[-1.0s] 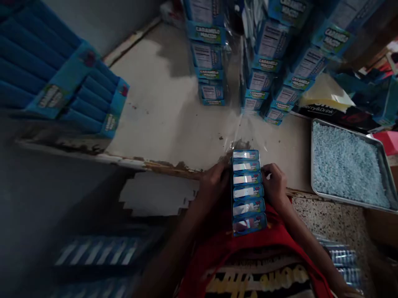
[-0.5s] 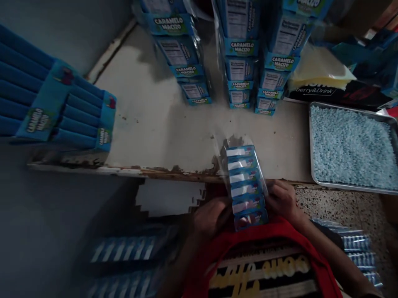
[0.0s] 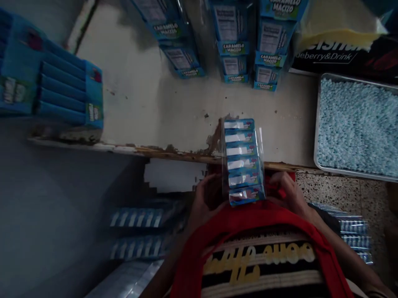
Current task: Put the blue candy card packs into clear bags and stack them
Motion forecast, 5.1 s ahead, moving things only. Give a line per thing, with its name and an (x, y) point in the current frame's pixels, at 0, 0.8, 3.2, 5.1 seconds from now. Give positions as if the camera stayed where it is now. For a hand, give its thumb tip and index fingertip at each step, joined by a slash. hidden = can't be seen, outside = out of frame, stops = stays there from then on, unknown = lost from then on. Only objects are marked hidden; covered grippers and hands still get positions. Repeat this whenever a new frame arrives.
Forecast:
blue candy card pack: (243, 162) (244, 161) (214, 148) (139, 43)
clear plastic bag: (243, 161) (242, 162) (217, 145) (139, 43)
left hand: (227, 203)/(219, 183) (227, 190)/(224, 183) (203, 160)/(200, 137) unknown
right hand: (266, 196)/(268, 188) (262, 201)/(252, 194) (225, 163)/(227, 127) (346, 46)/(341, 34)

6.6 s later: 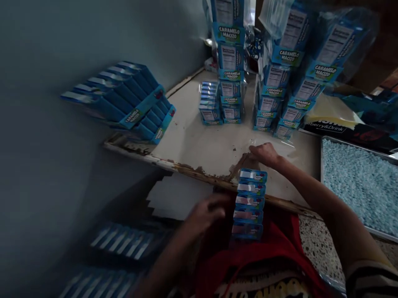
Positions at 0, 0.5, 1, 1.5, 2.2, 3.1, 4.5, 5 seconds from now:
blue candy card pack: (249, 205) (249, 205) (249, 205) (249, 205) (252, 198) (252, 195) (250, 197) (249, 190)
clear plastic bag: (269, 149) (255, 148) (249, 156) (248, 151) (261, 145) (261, 144) (259, 181) (254, 189)
left hand: (230, 207)/(232, 192) (243, 152)/(240, 154) (233, 167)/(233, 170) (235, 164)/(234, 168) (246, 154)/(243, 161) (241, 162)/(237, 162) (235, 205)/(230, 211) unknown
right hand: (250, 155)/(252, 152) (244, 159)/(248, 154) (264, 170)/(263, 171) (264, 166)/(264, 172) (274, 165)/(270, 171) (271, 172)/(267, 174) (277, 213)/(278, 223) (276, 217)/(280, 229)

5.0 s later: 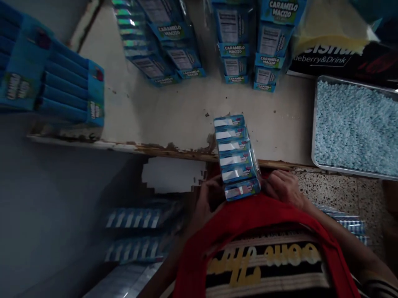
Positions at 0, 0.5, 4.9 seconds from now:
blue candy card pack: (236, 157) (239, 145) outside
blue candy card pack: (22, 58) (22, 58) (243, 160)
clear plastic bag: (238, 157) (240, 147) outside
right hand: (265, 181)/(270, 189) (267, 183)/(265, 186) (251, 122)/(253, 122)

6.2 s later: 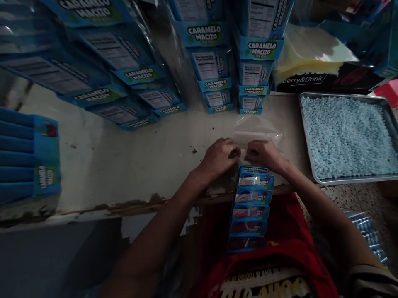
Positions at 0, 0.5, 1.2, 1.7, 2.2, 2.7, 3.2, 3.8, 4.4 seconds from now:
blue candy card pack: (251, 209) (251, 209) (251, 206) (246, 198) (245, 198) (229, 198) (232, 179) (230, 170) (229, 174)
clear plastic bag: (257, 137) (259, 144) (251, 143) (248, 139) (239, 159) (224, 190) (233, 183) (230, 175) (227, 179)
left hand: (237, 153)/(238, 156) (235, 158)/(232, 164) (232, 168)/(234, 169) (224, 168)/(222, 168) (229, 205)/(231, 206) (224, 253)/(229, 249) (241, 224)/(223, 203) (231, 213)/(225, 199) (236, 217)/(219, 196)
right hand: (248, 157)/(250, 156) (268, 166)/(271, 172) (273, 174)/(271, 180) (266, 182)/(262, 184) (272, 199)/(274, 209) (277, 243)/(280, 240) (260, 218)/(253, 200) (258, 208)/(250, 202) (240, 216)/(230, 201)

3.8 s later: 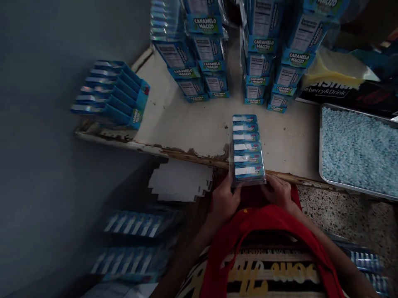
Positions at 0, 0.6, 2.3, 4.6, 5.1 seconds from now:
blue candy card pack: (248, 149) (249, 146) (246, 151) (159, 7) (159, 7)
blue candy card pack: (113, 94) (113, 94) (113, 94) (125, 98) (260, 148)
clear plastic bag: (247, 151) (249, 146) (246, 152) (159, 7) (159, 7)
left hand: (239, 182)/(238, 169) (245, 177)/(238, 155) (231, 159)/(236, 158) (156, 126)/(73, 102) (263, 173)/(238, 152)
right hand: (263, 183)/(257, 175) (249, 176)/(245, 162) (272, 148)/(265, 138) (255, 139)/(257, 138) (257, 159)/(256, 144)

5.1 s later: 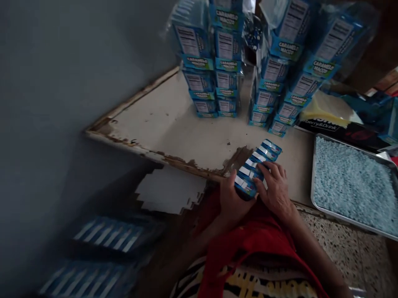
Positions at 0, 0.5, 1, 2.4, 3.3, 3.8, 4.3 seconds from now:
blue candy card pack: (257, 168) (259, 167) (260, 167) (256, 168) (254, 189) (247, 198) (248, 200)
clear plastic bag: hidden hidden hidden hidden hidden (332, 112) (265, 148)
left hand: (257, 192)/(236, 169) (259, 205)/(240, 174) (257, 204)/(244, 177) (238, 203)/(232, 161) (265, 163)/(261, 160) (261, 165)/(257, 163) (256, 160)/(256, 160)
right hand: (253, 178)/(254, 164) (255, 184)/(257, 167) (249, 182)/(256, 169) (270, 150)/(270, 144) (341, 126)/(333, 120) (339, 119)/(347, 123) (265, 163)/(269, 160)

